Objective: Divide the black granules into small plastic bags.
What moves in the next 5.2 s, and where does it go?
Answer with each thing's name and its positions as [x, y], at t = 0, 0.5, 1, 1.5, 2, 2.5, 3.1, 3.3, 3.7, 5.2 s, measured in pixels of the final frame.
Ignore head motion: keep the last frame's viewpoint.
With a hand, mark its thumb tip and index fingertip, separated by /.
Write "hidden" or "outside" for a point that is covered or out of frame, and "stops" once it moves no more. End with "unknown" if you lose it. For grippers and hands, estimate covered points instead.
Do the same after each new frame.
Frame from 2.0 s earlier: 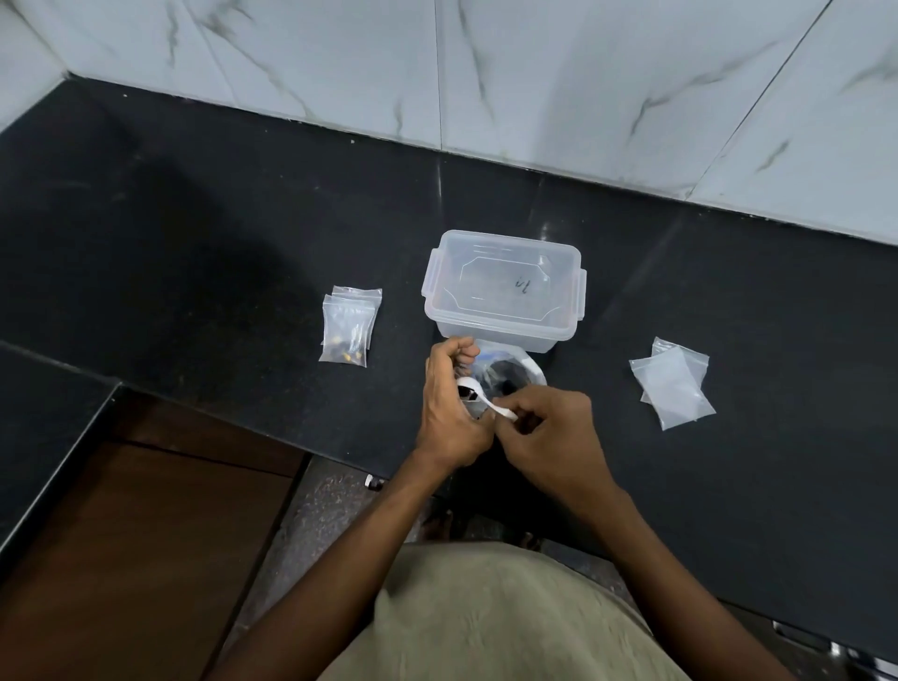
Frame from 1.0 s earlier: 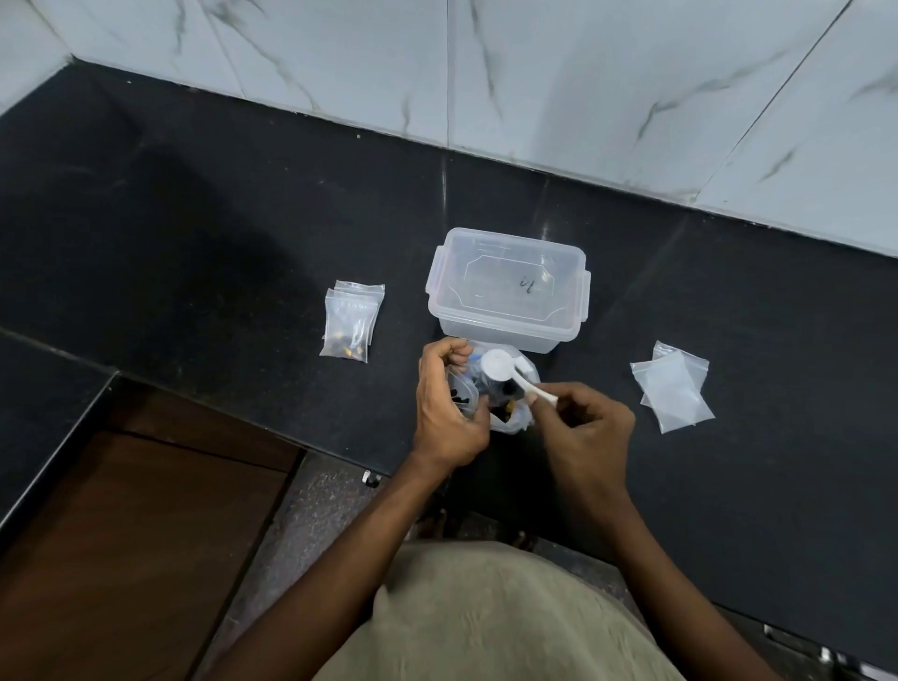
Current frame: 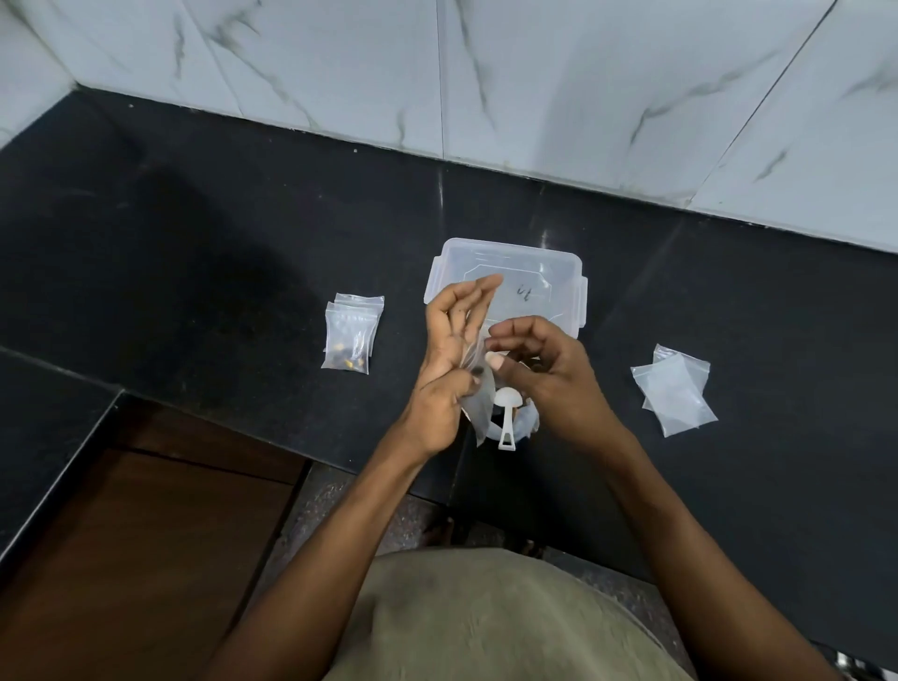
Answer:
small clear zip bag: [478, 389] [492, 348] [490, 355] [488, 376] [483, 387] [468, 404] [465, 400] [460, 392] [444, 385] [339, 345]
left hand: [472, 388]/[479, 300] [470, 348]/[459, 339] [469, 355]/[459, 346] [480, 366]/[475, 361] [481, 382]/[477, 372] [471, 404]/[469, 394] [449, 380]/[449, 372] [443, 371]/[441, 363] [422, 365]/[419, 358] [345, 391]/[340, 368]
right hand: [492, 357]/[495, 333] [519, 337]/[519, 336] [510, 359]/[519, 353] [490, 372]/[496, 369] [490, 380]/[490, 381] [490, 403]/[492, 399] [478, 387]/[487, 392] [486, 385]/[487, 386] [478, 374]/[478, 383] [350, 360]/[363, 335]

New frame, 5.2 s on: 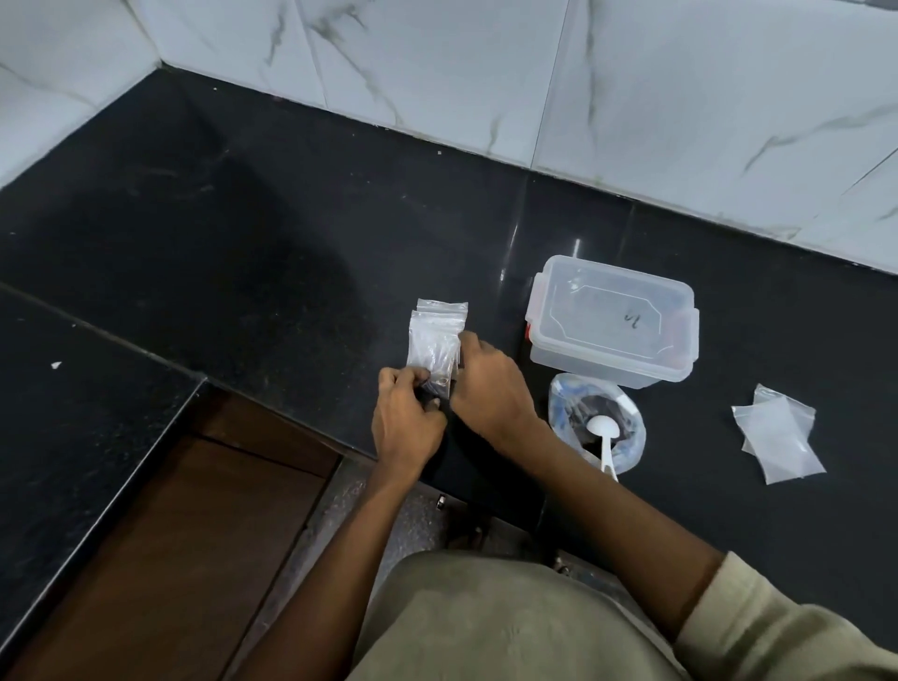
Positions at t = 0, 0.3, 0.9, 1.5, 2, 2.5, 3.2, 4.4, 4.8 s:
small clear zip bag: [777, 440] [777, 440] [760, 423] [722, 387] [645, 402] [622, 404] [602, 397] [542, 398] [561, 406]
left hand: [434, 403]/[429, 378] [485, 399]/[487, 380] [607, 427]/[617, 418] [650, 379]/[647, 406] [626, 403]/[625, 400] [630, 420]/[630, 419] [572, 399]/[578, 401] [549, 416]/[534, 401] [599, 433]/[548, 412]
right hand: [449, 373]/[462, 348] [526, 399]/[517, 382] [748, 446]/[780, 428] [732, 416]/[723, 406] [640, 408]/[636, 421] [641, 408]/[632, 409] [613, 411]/[639, 401] [614, 439]/[639, 442] [609, 476]/[627, 426]

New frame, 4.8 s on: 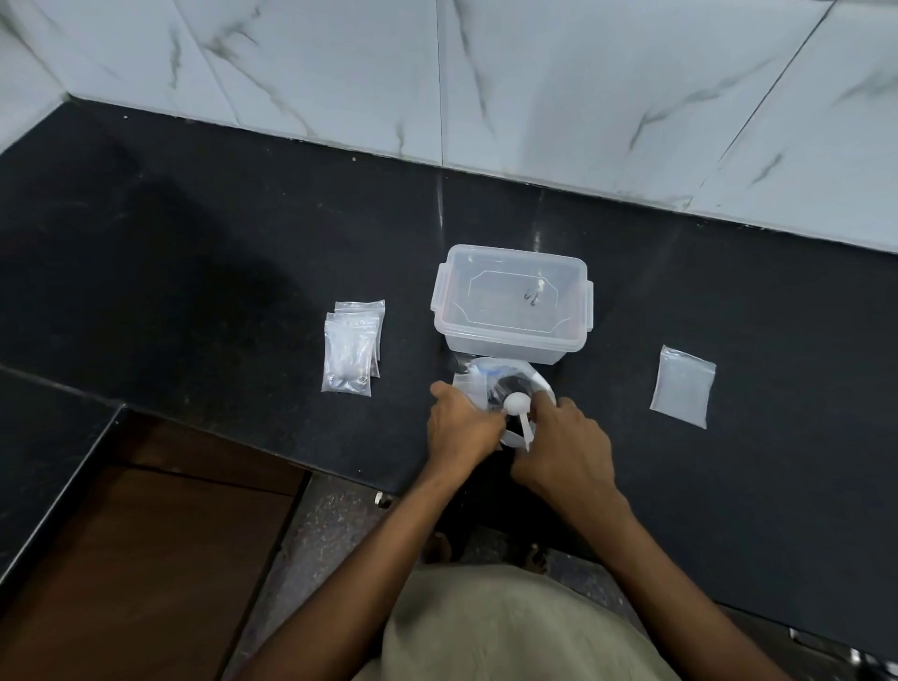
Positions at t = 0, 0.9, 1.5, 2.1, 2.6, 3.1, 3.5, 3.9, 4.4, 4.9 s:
white plastic scoop: [521, 410] [529, 411] [529, 413] [529, 408] [519, 365] [485, 380] [484, 372] [535, 388] [536, 409] hidden
small clear zip bag: [470, 388] [464, 376] [461, 388] [463, 387] [475, 388] [478, 385] [471, 379] [450, 369] [473, 361] [509, 375]
left hand: [507, 409]/[460, 395] [511, 404]/[482, 382] [502, 428]/[488, 405] [486, 416]/[476, 394] [489, 414]/[461, 378] [511, 385]/[473, 365] [512, 378]/[466, 363] [467, 387]/[473, 354] [487, 365]/[479, 345] [492, 350]/[510, 349]
right hand: [516, 448]/[531, 399] [525, 417]/[552, 438] [549, 430]/[537, 431] [554, 417]/[547, 424] [550, 380]/[543, 378] [516, 406]/[507, 394] [522, 399]/[516, 395] [560, 396]/[555, 389] [535, 415]/[543, 403] [525, 359]/[531, 337]

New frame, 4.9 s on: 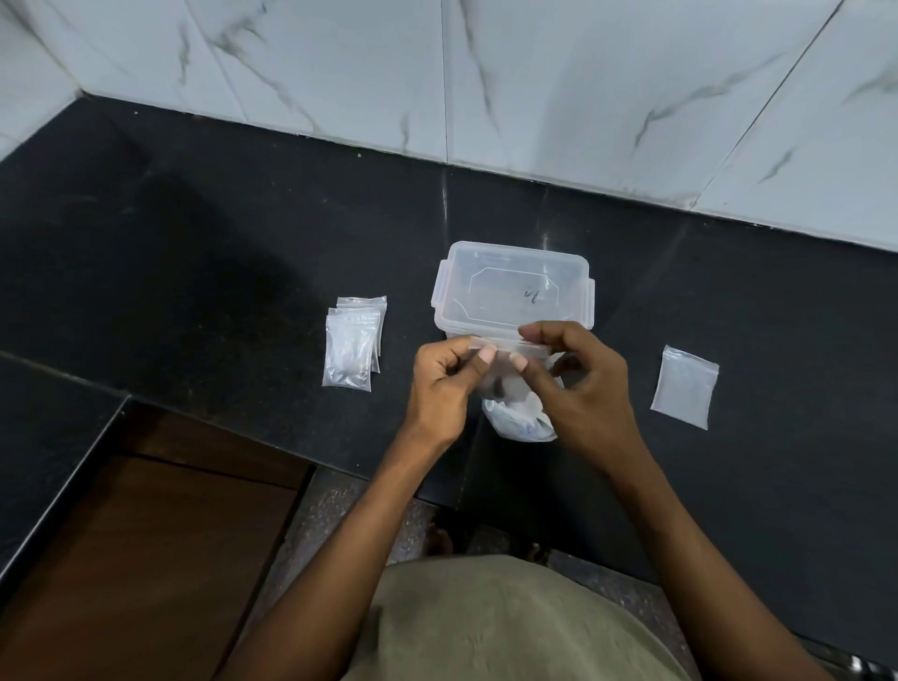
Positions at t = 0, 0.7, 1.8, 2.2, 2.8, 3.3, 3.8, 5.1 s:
small clear zip bag: [505, 372] [488, 391] [437, 391] [393, 382] [372, 366] stops
small clear zip bag: [685, 388] [685, 388] [685, 388] [685, 388] [685, 388] [685, 388] [677, 384] [529, 388]
left hand: [489, 347]/[507, 346] [486, 374]/[480, 368] [413, 372]/[409, 362] [367, 363]/[362, 357] [366, 397]/[367, 379] [491, 374]/[500, 355] [534, 380]/[544, 379] [553, 414]/[561, 376]
right hand: [521, 357]/[528, 334] [498, 375]/[502, 371] [448, 377]/[454, 380] [407, 368]/[413, 374] [391, 349]/[384, 326] [542, 357]/[536, 350] [668, 408]/[714, 399] [561, 393]/[558, 385]

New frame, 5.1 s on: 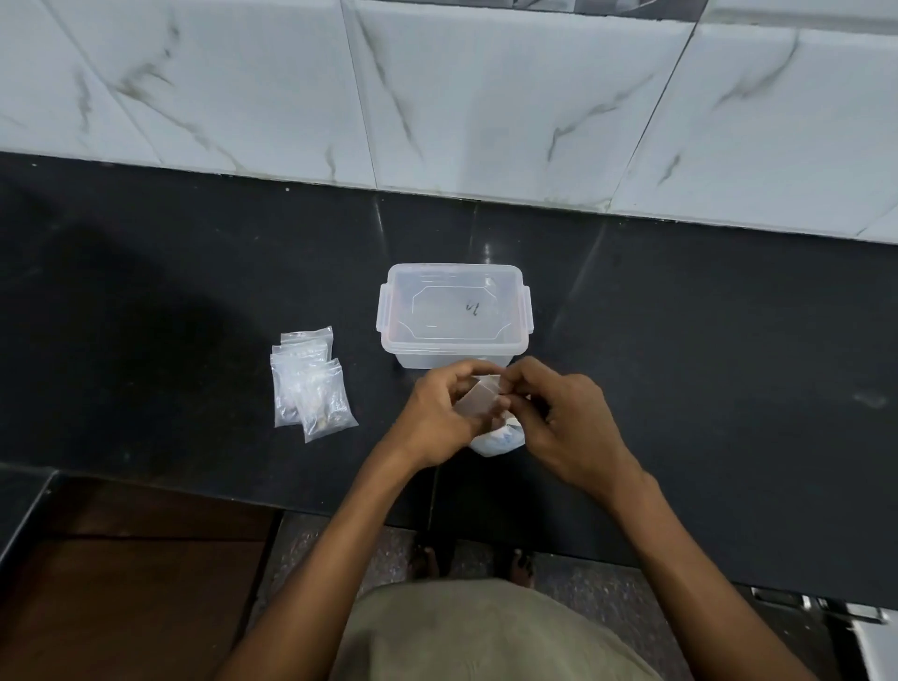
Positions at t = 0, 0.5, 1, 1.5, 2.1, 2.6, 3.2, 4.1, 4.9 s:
small clear zip bag: [480, 397] [442, 379] [442, 401] [415, 400] [432, 388] [426, 403] [415, 398] [415, 394] [429, 394]
plastic pouch of black granules: [497, 424] [497, 424] [488, 415] [483, 415] [481, 423] [476, 426] [468, 424] stops
left hand: [505, 419]/[507, 381] [468, 396]/[466, 380] [476, 420]/[437, 407] [451, 425]/[429, 404] [457, 405]/[453, 400] [469, 431]/[438, 429] [459, 439]/[454, 412] [450, 404]/[435, 410] [446, 410]/[428, 408]
right hand: [508, 397]/[504, 390] [502, 375]/[488, 361] [507, 427]/[517, 415] [521, 452]/[515, 425] [504, 436]/[498, 424] [512, 445]/[514, 439] [503, 450]/[498, 447] [492, 445]/[487, 438] [501, 446]/[501, 444]

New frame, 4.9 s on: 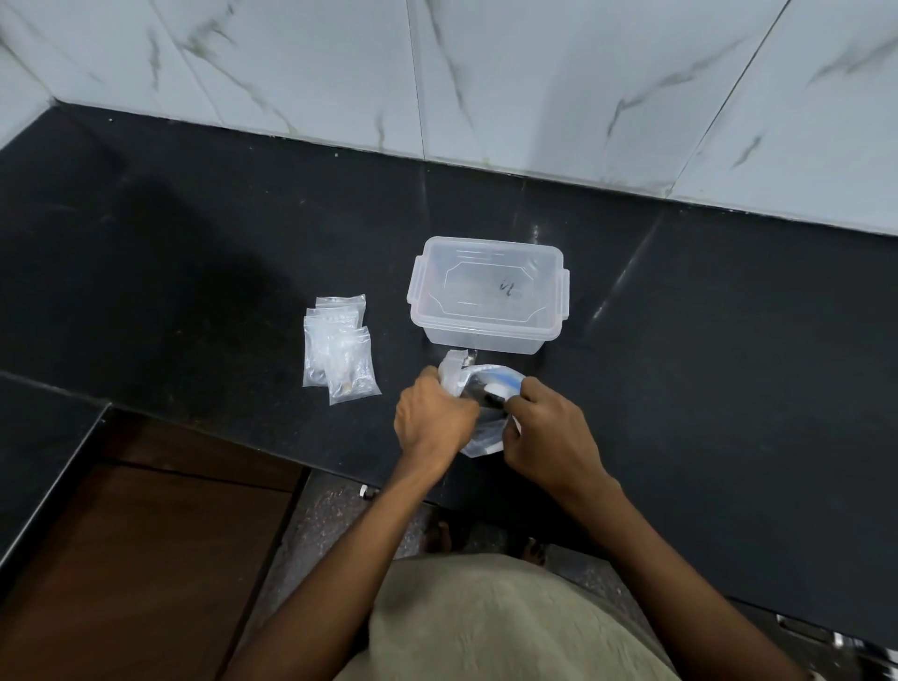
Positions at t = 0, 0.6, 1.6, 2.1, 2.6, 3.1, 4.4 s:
white plastic scoop: [501, 400] [498, 421] [507, 398] [504, 402] [498, 411] [494, 415] [512, 407]
small clear zip bag: [453, 371] [459, 359] [447, 374] [438, 382] [447, 371] [430, 374] [430, 370]
left hand: [468, 389]/[451, 385] [479, 386]/[463, 375] [503, 398]/[452, 390] [469, 426]/[476, 413] [487, 421]/[492, 400] [459, 420]/[464, 399] [457, 419]/[461, 393]
right hand: [520, 432]/[520, 429] [521, 439]/[508, 438] [520, 419]/[516, 421] [517, 428]/[511, 429] [514, 428]/[506, 427] [510, 428]/[502, 420] [526, 421]/[519, 413]

